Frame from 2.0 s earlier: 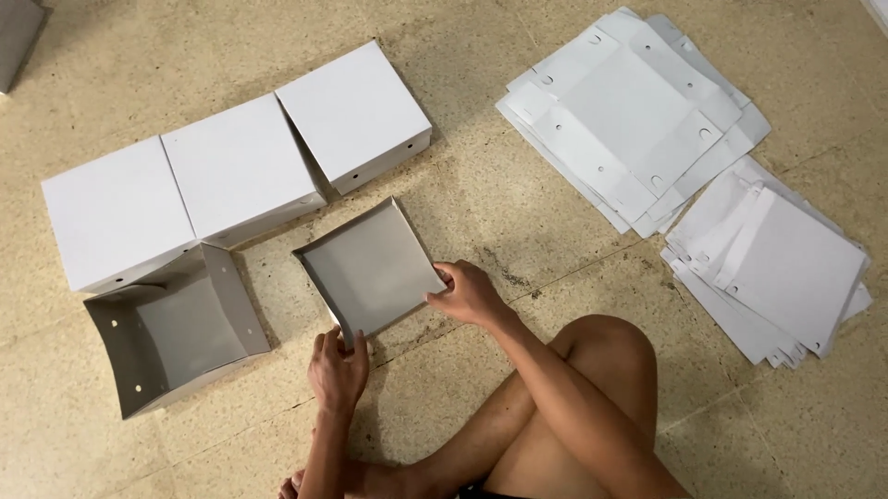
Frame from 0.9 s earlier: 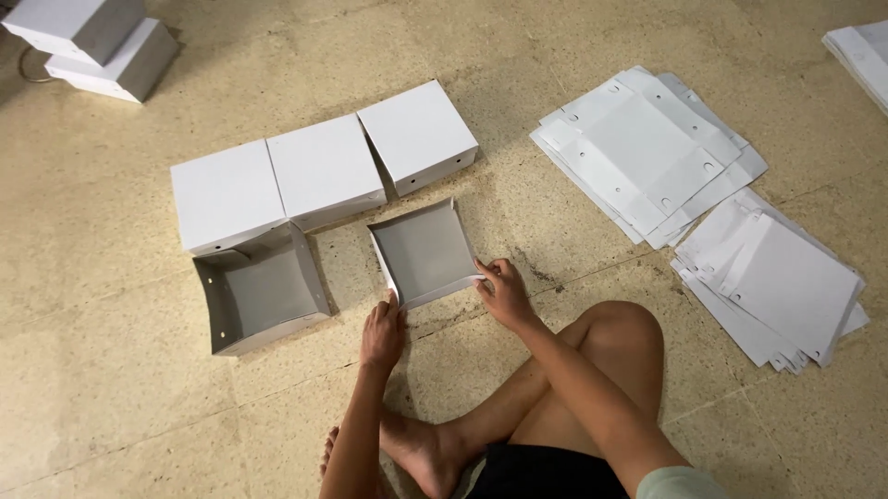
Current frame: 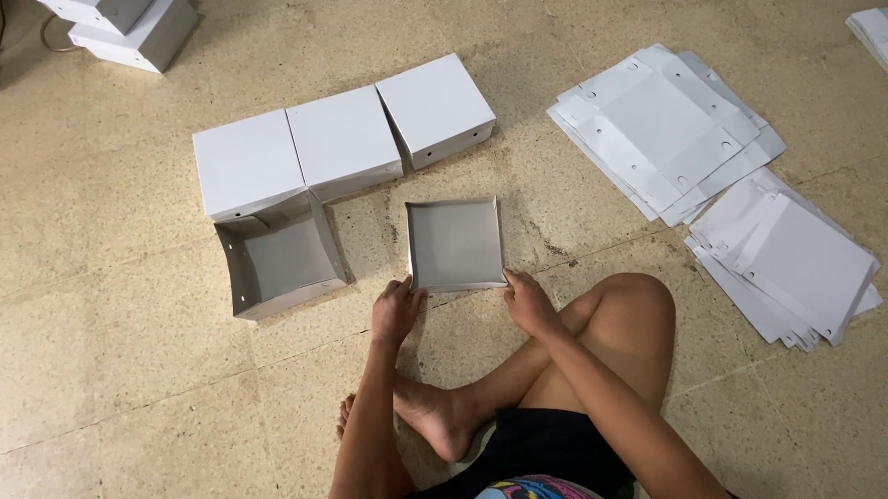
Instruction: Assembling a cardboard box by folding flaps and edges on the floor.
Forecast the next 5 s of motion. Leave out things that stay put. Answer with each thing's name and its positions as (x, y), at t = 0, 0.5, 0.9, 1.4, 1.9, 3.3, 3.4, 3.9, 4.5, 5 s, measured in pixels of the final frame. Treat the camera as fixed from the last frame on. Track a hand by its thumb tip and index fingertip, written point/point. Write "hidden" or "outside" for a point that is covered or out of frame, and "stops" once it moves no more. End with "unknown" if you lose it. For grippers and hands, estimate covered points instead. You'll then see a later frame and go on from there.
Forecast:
shallow cardboard box lid: (455, 245) (454, 240) (454, 237) (449, 238) stops
right hand: (507, 293)/(506, 271) (501, 280)/(500, 270) (499, 279)/(501, 267) (499, 278)/(499, 275) (496, 278)/(492, 272) (485, 283)/(490, 257) (486, 283)/(489, 256) (486, 278)/(487, 254) (484, 282)/(489, 257) (492, 280)/(490, 269)

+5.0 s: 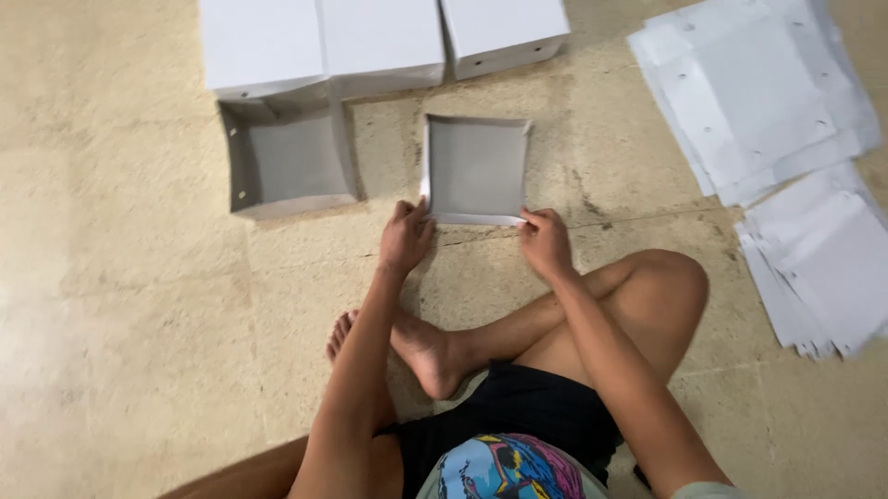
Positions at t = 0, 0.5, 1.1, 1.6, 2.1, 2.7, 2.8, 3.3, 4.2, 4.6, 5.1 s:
shallow cardboard box lid: (476, 169) (472, 166) (475, 167) (476, 172) (462, 180) (467, 175) (465, 173) (471, 171) (471, 166) (449, 162) (472, 172)
left hand: (432, 225)/(426, 199) (431, 223)/(423, 201) (436, 223)/(420, 200) (433, 224)/(426, 206) (445, 237)/(441, 207) (441, 224)/(429, 203) (432, 212)/(415, 202) (438, 226)/(427, 206) (430, 217)/(420, 201) (443, 207)/(418, 214) (443, 215)/(425, 203)
right hand: (520, 227)/(520, 214) (520, 226)/(523, 207) (515, 234)/(528, 204) (518, 226)/(521, 213) (525, 250)/(509, 261) (516, 225)/(536, 187) (516, 223)/(528, 198) (515, 221)/(519, 204) (512, 223)/(520, 203) (519, 230)/(509, 236) (516, 221)/(531, 192)

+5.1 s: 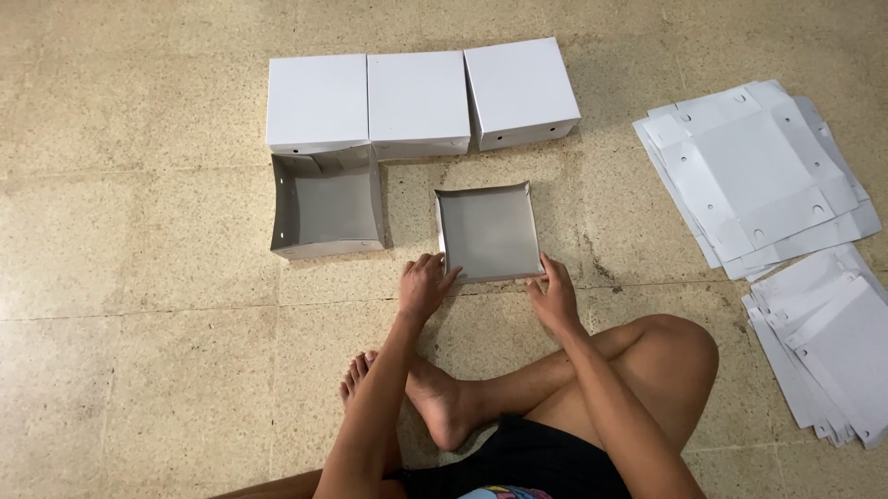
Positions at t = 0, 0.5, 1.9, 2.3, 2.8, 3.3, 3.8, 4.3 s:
shallow cardboard box lid: (488, 233) (493, 232) (496, 241) (514, 259) (581, 210) (422, 140) (436, 154) (459, 203)
deep cardboard box base with holes: (326, 202) (326, 202) (326, 202) (396, 218) (425, 221) (443, 220) (443, 221) (455, 241)
left hand: (459, 270)/(443, 257) (458, 274)/(448, 254) (387, 243)/(369, 220) (444, 268)/(448, 257) (394, 250)/(380, 238) (435, 252)/(398, 226) (447, 261)/(390, 228) (449, 265)/(384, 237)
right hand: (527, 280)/(543, 255) (527, 280)/(537, 269) (543, 276)/(551, 273) (565, 260)/(567, 268) (626, 221)/(637, 219) (455, 136)/(442, 117) (471, 156)/(464, 134) (472, 253)/(466, 231)

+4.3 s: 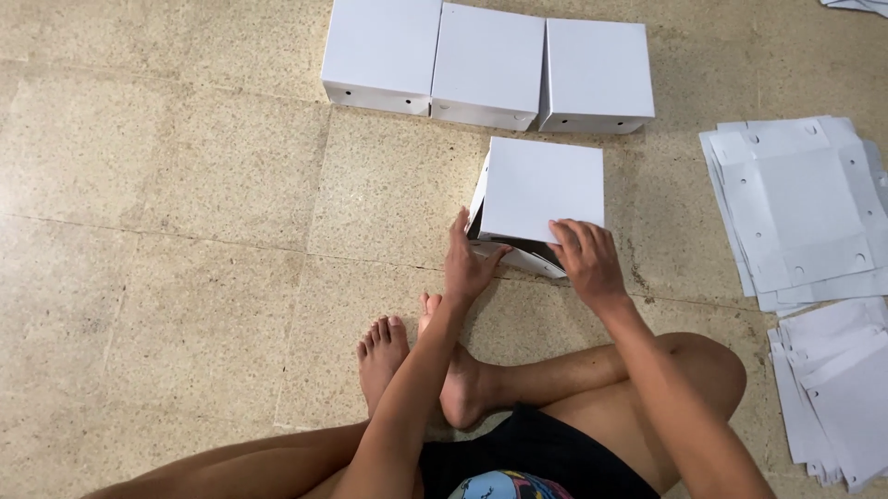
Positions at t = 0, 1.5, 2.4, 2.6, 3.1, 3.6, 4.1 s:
shallow cardboard box lid: (544, 190) (569, 146) (577, 154) (584, 152) (629, 129) (645, 131) (622, 147)
deep cardboard box base with holes: (527, 229) (616, 183) (612, 169) (614, 166) (674, 160) (699, 156) (657, 168)
left hand: (511, 251)/(452, 209) (551, 196)/(564, 173) (565, 211)/(572, 188) (575, 214)/(575, 179) (576, 182)/(603, 157) (629, 222)/(634, 156) (597, 205)/(607, 174)
right hand: (544, 245)/(546, 221) (610, 229)/(625, 212) (596, 216)/(600, 200) (591, 217)/(595, 201) (658, 221)/(655, 180) (641, 244)/(690, 205) (633, 229)/(671, 195)

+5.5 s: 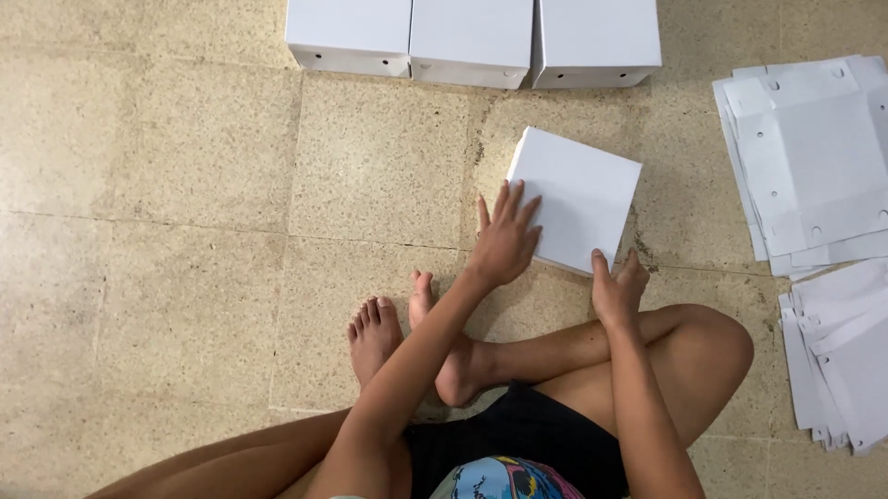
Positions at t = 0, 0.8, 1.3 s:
deep cardboard box base with holes: (569, 208) (554, 189) (554, 189)
closed white cardboard box: (597, 37) (577, 11) (585, 23)
left hand: (538, 225)/(541, 196) (534, 263)/(556, 237) (540, 257)/(561, 237)
right hand: (593, 253)/(630, 251) (557, 85)/(575, 40) (612, 147)/(666, 123)

